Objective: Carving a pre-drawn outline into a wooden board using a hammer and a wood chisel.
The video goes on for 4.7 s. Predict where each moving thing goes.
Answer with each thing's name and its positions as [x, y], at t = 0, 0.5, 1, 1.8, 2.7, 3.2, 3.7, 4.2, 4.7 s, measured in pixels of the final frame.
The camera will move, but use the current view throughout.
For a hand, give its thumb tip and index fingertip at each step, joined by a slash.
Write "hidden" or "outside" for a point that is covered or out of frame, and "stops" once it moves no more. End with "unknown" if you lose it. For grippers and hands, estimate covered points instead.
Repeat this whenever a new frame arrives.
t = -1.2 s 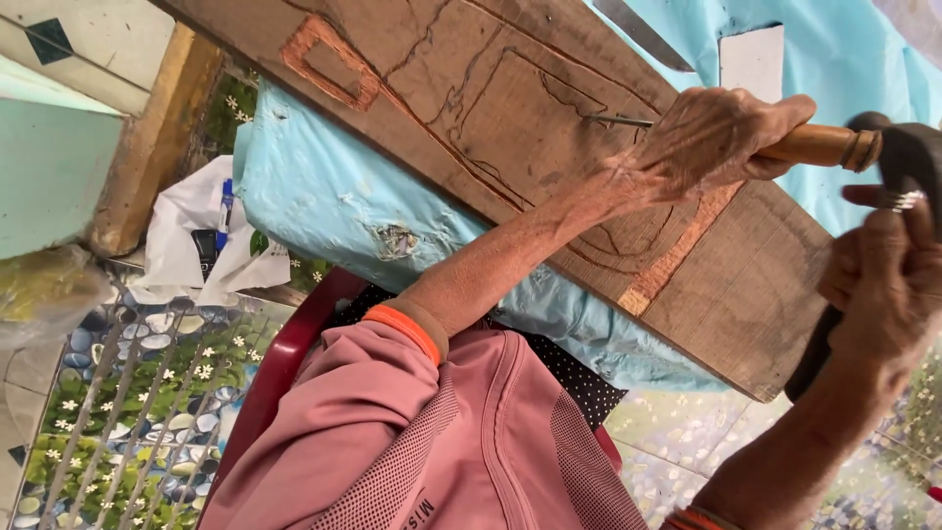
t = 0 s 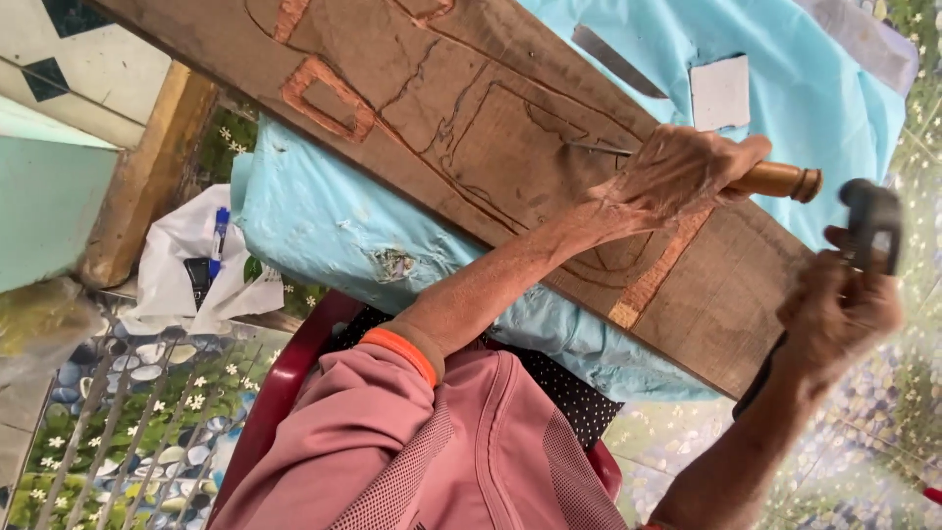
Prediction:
wood chisel with wooden handle: [699, 166] [703, 237] [696, 212] [681, 205] [204, 125] [134, 73] [170, 110] [152, 98] [544, 171]
claw hammer with black grip: [832, 287] [773, 313] [772, 300] [769, 303] [774, 306] [774, 306] [774, 306] [792, 305] [798, 311]
long wooden board with carved outline: [478, 125] [478, 125] [478, 125] [478, 125] [490, 133] [482, 134] [501, 156] [507, 149] [507, 149]
left hand: [756, 174]/[750, 154] [743, 248]/[742, 252] [749, 214]/[722, 217] [742, 226]/[719, 217] [246, 104]/[206, 130] [133, 16]/[125, 60] [196, 70]/[180, 102] [207, 66]/[173, 84] [597, 174]/[606, 169]
right hand: [842, 250]/[830, 229] [756, 262]/[770, 252] [757, 263]/[771, 256] [746, 270]/[770, 252] [809, 309]/[822, 308] [810, 308]/[807, 311] [827, 309]/[829, 313] [781, 281]/[797, 271] [751, 278]/[778, 262]

